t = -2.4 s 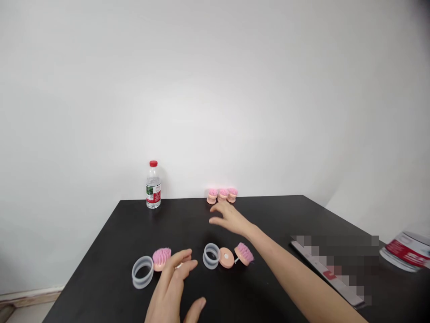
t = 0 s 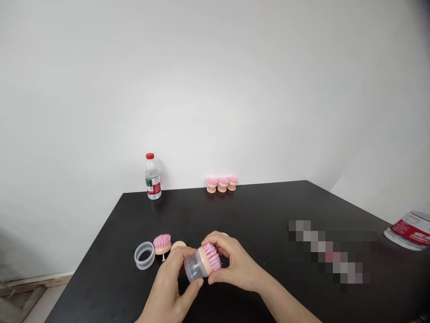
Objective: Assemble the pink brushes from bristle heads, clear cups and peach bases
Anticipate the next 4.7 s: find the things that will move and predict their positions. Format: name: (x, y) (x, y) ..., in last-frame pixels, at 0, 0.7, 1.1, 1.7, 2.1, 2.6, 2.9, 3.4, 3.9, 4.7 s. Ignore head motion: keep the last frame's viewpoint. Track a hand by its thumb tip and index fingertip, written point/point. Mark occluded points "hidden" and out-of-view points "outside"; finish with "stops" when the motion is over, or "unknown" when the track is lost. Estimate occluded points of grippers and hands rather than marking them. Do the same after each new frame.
clear plastic cup: (194, 266) (194, 277) (196, 274) (191, 261) (192, 266) (193, 269) (191, 271) (196, 267) (195, 262) (198, 267)
pink bristle head: (210, 258) (210, 270) (211, 267) (208, 258) (210, 263) (210, 266) (208, 269) (211, 261) (210, 257) (214, 267)
left hand: (198, 272)/(199, 259) (194, 254)/(195, 278) (195, 256)/(199, 272) (199, 274)/(193, 249) (197, 275)/(194, 254) (198, 266)/(194, 265) (190, 251)/(193, 270) (202, 285)/(198, 256) (199, 274)/(196, 256) (196, 282)/(198, 267)
right hand: (202, 290)/(201, 251) (204, 294)/(201, 266) (206, 304)/(203, 258) (204, 289)/(200, 244) (204, 285)/(200, 253) (206, 278)/(200, 258) (207, 276)/(200, 267) (203, 255)/(206, 262) (203, 261)/(202, 255) (201, 251)/(206, 263)

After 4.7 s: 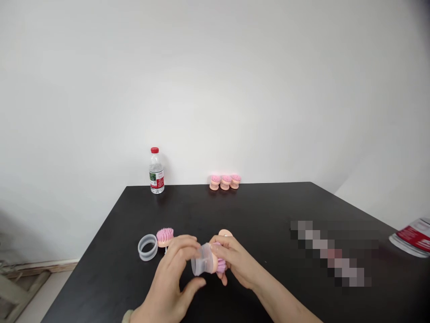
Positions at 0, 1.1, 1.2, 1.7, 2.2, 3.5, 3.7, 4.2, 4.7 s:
clear plastic cup: (202, 260) (199, 258) (197, 254) (196, 249) (198, 252) (196, 257) (197, 258) (208, 264) (198, 250)
pink bristle head: (218, 261) (184, 241) (180, 241) (177, 247) (180, 250) (179, 258) (180, 258) (187, 266) (179, 252)
peach round base: (225, 234) (224, 238) (225, 239) (215, 252) (210, 255) (210, 257) (210, 258) (218, 266) (207, 250)
left hand: (199, 275)/(202, 261) (196, 255)/(189, 232) (192, 252)/(186, 232) (193, 252)/(189, 238) (197, 259)/(190, 241) (203, 273)/(188, 256) (203, 274)/(189, 255) (209, 283)/(196, 256) (202, 258)/(186, 245)
right hand: (205, 246)/(208, 257) (225, 249)/(214, 231) (227, 244)/(216, 232) (210, 272)/(209, 242) (205, 279)/(207, 243) (209, 280)/(205, 248) (209, 272)/(203, 256) (212, 254)/(211, 263) (202, 272)/(200, 231)

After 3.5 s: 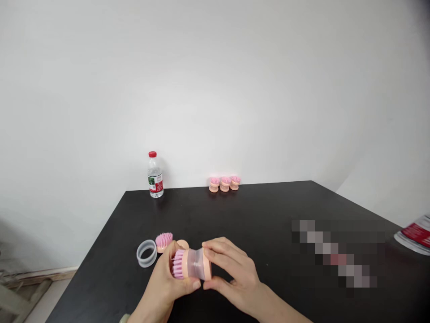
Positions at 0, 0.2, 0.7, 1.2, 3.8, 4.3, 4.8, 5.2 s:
clear plastic cup: (195, 264) (195, 264) (206, 271) (197, 256) (202, 187) stops
pink bristle head: (179, 264) (180, 264) (187, 272) (179, 257) (202, 182) stops
peach round base: (207, 265) (207, 266) (216, 272) (205, 256) (202, 191) stops
clear plastic cup: (147, 253) (147, 253) (147, 253) (147, 253) (147, 253) (145, 257) (168, 243) (183, 254)
pink bristle head: (164, 241) (164, 241) (164, 241) (164, 241) (164, 241) (162, 242) (199, 239) (205, 250)
left hand: (202, 281)/(187, 262) (202, 281)/(188, 262) (208, 291)/(195, 262) (200, 264)/(185, 251) unknown
right hand: (207, 289)/(203, 254) (208, 279)/(201, 263) (210, 260)/(210, 269) (201, 279)/(199, 236) (182, 215)/(180, 203) (160, 253)/(155, 236) (193, 249)/(197, 224) (197, 264)/(205, 234)

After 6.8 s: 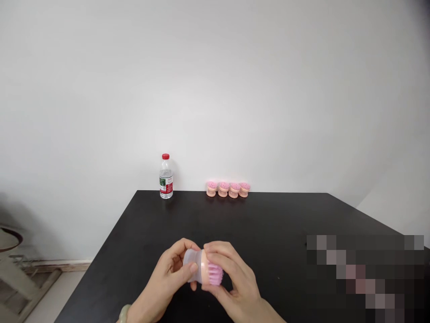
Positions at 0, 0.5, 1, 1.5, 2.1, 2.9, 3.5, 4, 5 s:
clear plastic cup: (193, 266) (198, 265) (198, 263) (189, 260) (192, 258) (189, 258) (184, 248) (191, 252) (196, 255)
pink bristle head: (212, 271) (216, 267) (213, 264) (204, 258) (209, 257) (204, 255) (180, 238) (180, 242) (181, 252)
left hand: (199, 261)/(202, 255) (208, 281)/(201, 255) (203, 287)/(195, 254) (199, 279)/(191, 252) (202, 265)/(195, 249) (201, 266)/(197, 251) (191, 245)/(179, 229) (195, 249)/(184, 234) (198, 260)/(193, 249)
right hand: (208, 278)/(205, 260) (207, 289)/(208, 243) unknown

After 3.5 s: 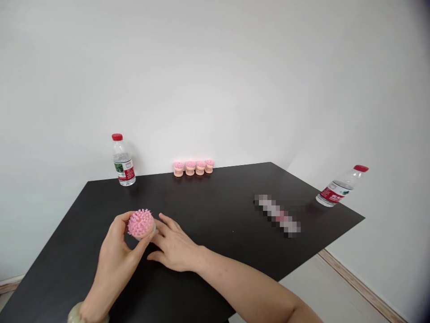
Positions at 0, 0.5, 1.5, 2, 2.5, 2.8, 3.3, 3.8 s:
clear plastic cup: (148, 231) (148, 237) (149, 240) (147, 242) (146, 246) (146, 247) (157, 246) (155, 241)
pink bristle head: (140, 223) (145, 226) (147, 234) (147, 235) (147, 237) (148, 237) (156, 239) (151, 236)
peach round base: hidden (170, 234) (163, 238) (160, 241) (159, 246) (158, 249) (169, 245) (166, 238)
left hand: (151, 227)/(138, 216) (154, 231)/(145, 219) (157, 239)/(153, 231) (159, 239)/(151, 237) (159, 245)/(150, 240) (159, 240)/(156, 239) (170, 256)/(157, 238) (165, 248)/(154, 230)
right hand: (146, 260)/(144, 234) (175, 240)/(159, 231) (160, 255)/(164, 225) (161, 255)/(159, 230) (161, 257)/(159, 234) (164, 253)/(156, 241) (167, 240)/(174, 239) (164, 236)/(163, 235)

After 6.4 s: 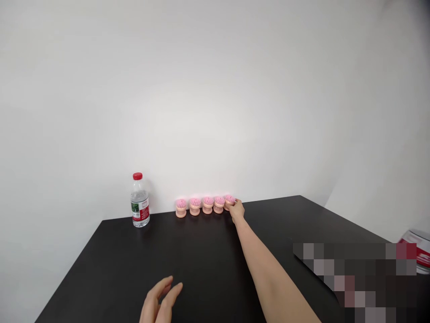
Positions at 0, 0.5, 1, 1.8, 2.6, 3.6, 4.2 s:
assembled pink brush: (229, 202) (213, 235) (177, 308) outside (181, 322) (185, 317) (186, 315)
right hand: (229, 200)/(232, 198) (210, 240)/(216, 223) outside/(175, 282) outside/(176, 306) outside/(180, 288) outside/(182, 298) outside/(182, 296)

